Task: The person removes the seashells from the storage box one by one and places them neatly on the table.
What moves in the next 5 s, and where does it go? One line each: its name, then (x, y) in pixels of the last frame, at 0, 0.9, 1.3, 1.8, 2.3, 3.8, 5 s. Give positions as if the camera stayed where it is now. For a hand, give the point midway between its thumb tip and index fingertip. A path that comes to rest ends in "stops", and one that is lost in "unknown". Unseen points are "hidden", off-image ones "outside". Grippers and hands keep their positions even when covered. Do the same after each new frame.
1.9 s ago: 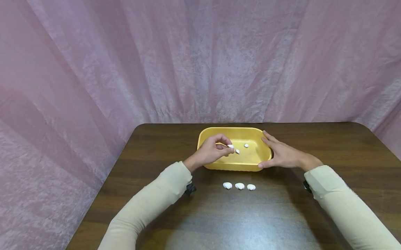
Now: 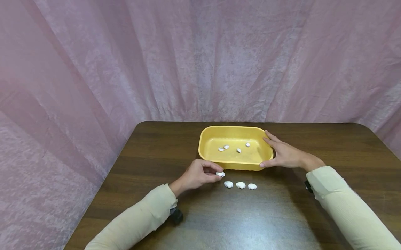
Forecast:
white ribbed seashell: (221, 174) (217, 182) stops
small white seashell: (221, 149) (221, 149) (221, 149) (221, 149) (221, 149) (221, 149) (226, 143)
left hand: (220, 175) (217, 182) (218, 183) (218, 183) (219, 172) (224, 143) (225, 142)

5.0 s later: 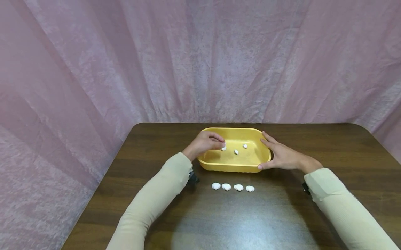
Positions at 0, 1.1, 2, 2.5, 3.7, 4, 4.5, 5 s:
small white seashell: (224, 144) (223, 153) (233, 163) (245, 176) (253, 192) (253, 193) (252, 197) (252, 198)
left hand: (223, 144) (223, 153) (233, 163) (243, 177) (254, 194) (254, 194) (252, 198) (252, 200)

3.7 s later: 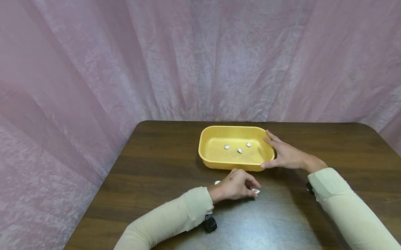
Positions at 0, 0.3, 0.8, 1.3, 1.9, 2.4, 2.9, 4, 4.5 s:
left hand: (257, 193) (257, 193) (255, 197) (255, 198) (254, 198) (254, 198) (252, 183) (238, 156) (236, 152)

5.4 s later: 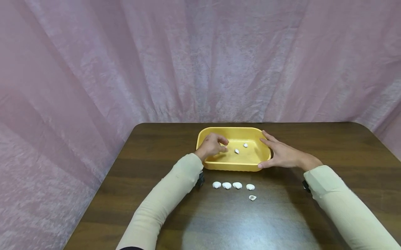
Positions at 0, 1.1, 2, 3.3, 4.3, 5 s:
small seashell with tan interior: (224, 147) (225, 148) (224, 145) (231, 149) (236, 165) (238, 176)
left hand: (226, 147) (225, 149) (225, 146) (231, 150) (235, 166) (237, 177)

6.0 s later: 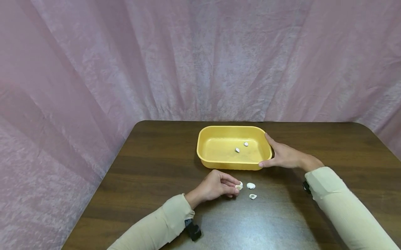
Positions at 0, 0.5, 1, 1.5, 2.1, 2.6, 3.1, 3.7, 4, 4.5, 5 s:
left hand: (238, 189) (239, 193) (239, 195) (240, 195) (241, 180) (239, 155) (240, 148) (238, 147) (237, 148) (235, 153) (233, 155)

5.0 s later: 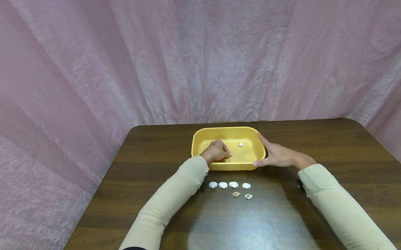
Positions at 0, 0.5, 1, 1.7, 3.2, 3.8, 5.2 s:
small seashell with dark edge: (231, 154) (232, 153) (231, 146) (232, 146) (230, 168) (230, 177) (224, 194)
left hand: (228, 156) (229, 153) (230, 148) (230, 148) (230, 169) (231, 178) (226, 195)

